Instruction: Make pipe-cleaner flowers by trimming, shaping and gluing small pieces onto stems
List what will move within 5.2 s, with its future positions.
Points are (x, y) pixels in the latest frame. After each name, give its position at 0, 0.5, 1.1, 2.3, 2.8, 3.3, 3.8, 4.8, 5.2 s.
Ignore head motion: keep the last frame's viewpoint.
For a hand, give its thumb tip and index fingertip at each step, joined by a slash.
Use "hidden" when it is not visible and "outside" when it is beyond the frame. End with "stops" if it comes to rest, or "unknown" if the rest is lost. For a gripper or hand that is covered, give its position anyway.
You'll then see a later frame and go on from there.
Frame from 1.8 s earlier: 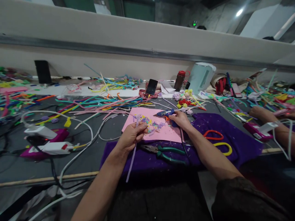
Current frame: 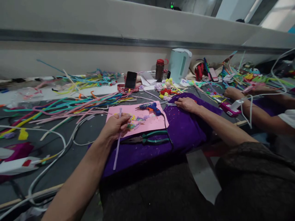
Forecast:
lavender pipe-cleaner stem: (118, 141) (116, 145) (111, 142) (119, 153) (120, 154) stops
green-handled pliers: (147, 138) (147, 138) (145, 140) hidden (176, 125) stops
small pastel pipe-cleaner piece: hidden hidden hidden (160, 120) (133, 125) (140, 119) (140, 121) (141, 124) (137, 127)
left hand: (133, 115)/(130, 121) (129, 118)/(126, 121) (119, 116)/(117, 120) (135, 123)/(133, 129) (134, 125)/(134, 132) (133, 124)/(135, 130) (137, 132)/(141, 138) (136, 127)/(141, 132) (137, 128)/(138, 134)
right hand: (178, 107)/(176, 105) (180, 105)/(179, 102) (155, 144)/(149, 134) (165, 125)/(161, 122) (136, 125)/(137, 126) (142, 118)/(143, 119) (142, 120)/(143, 121) (142, 123)/(144, 124) (138, 126)/(140, 128)

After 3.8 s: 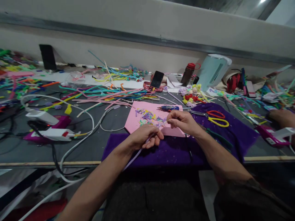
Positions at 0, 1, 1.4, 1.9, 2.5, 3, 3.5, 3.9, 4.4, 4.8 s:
small pastel pipe-cleaner piece: (166, 122) (167, 125) (162, 127) (162, 123) (161, 123) (166, 122) (165, 123) (163, 128) stops
left hand: (160, 131)/(163, 139) (161, 126)/(164, 133) (163, 128)/(161, 134) (162, 124)/(161, 127) (162, 124)/(160, 130) (158, 125)/(159, 130) (160, 132)/(163, 140) (162, 135)/(165, 143) stops
right hand: (169, 121)/(169, 123) (169, 124)/(170, 126) (164, 126)/(165, 128) (164, 124)/(163, 123) (162, 124)/(161, 121) (168, 123)/(168, 123) (168, 124)/(168, 123) (166, 126)/(167, 126) (166, 129)/(165, 129) (165, 128)/(164, 129)

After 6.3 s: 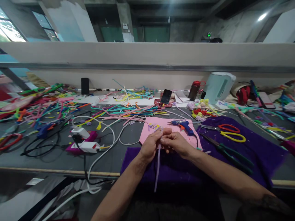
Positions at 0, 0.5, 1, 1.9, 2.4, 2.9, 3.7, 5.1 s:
lavender pipe-cleaner stem: (159, 158) (160, 158) (158, 155) (157, 156) (157, 156) (157, 157) (157, 158) (166, 161)
clump of pastel pipe-cleaner snippets: (153, 127) (153, 127) (153, 127) (153, 127) (153, 127) (153, 127) (169, 135) (163, 136)
left hand: (163, 133)/(170, 132) (166, 133)/(165, 136) (159, 129)/(160, 132) (163, 132)/(162, 135) (164, 132)/(163, 134) (164, 132)/(163, 135) (164, 133)/(163, 136) (168, 134)/(168, 140)
right hand: (160, 140)/(163, 147) (166, 138)/(168, 144) (182, 123)/(182, 125) (179, 133)/(180, 134) (175, 137)/(174, 137) (173, 138)/(174, 137) (175, 134)/(171, 130) (171, 131)/(171, 129)

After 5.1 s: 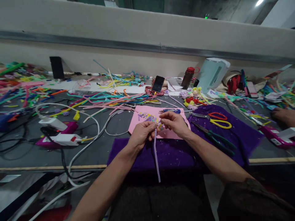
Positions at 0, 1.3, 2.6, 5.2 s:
lavender pipe-cleaner stem: (155, 151) (150, 147) (134, 131) hidden
left hand: (158, 123)/(158, 130) (153, 122)/(150, 126) (137, 109)/(137, 113) unknown
right hand: (161, 120)/(161, 118) (169, 123)/(168, 124) (154, 123)/(153, 123) (160, 122)/(160, 122)

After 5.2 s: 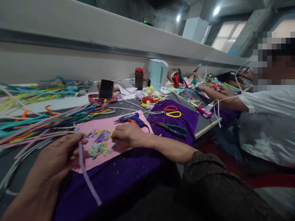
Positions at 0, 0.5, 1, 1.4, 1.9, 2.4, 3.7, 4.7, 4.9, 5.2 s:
clump of pastel pipe-cleaner snippets: (100, 142) (100, 142) (100, 142) (100, 142) (100, 142) (107, 144) (92, 153) (92, 153) (96, 152) (108, 145)
right hand: (113, 140)/(115, 139) (123, 139)/(122, 140) (117, 145)/(115, 145) (122, 142)/(120, 143) (115, 142)/(116, 142) (113, 132)/(115, 133) (121, 132)/(117, 132) (114, 148)/(112, 149) (119, 137)/(119, 139) (121, 135)/(122, 135)

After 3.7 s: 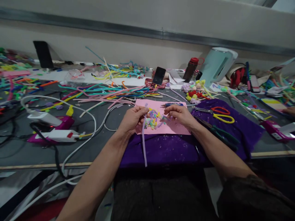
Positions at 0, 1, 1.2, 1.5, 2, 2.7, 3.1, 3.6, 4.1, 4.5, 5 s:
clump of pastel pipe-cleaner snippets: (156, 119) (156, 119) (155, 120) (163, 119) (164, 119) (156, 119) stops
right hand: (169, 113)/(165, 112) (160, 124)/(158, 124) (167, 117)/(165, 118) (168, 116)/(168, 116) (168, 113)/(169, 114) (167, 116)/(167, 116) (175, 111)/(172, 111) (175, 120)/(171, 121) (173, 119)/(174, 119) (172, 111)/(168, 112) (167, 116)/(163, 117)

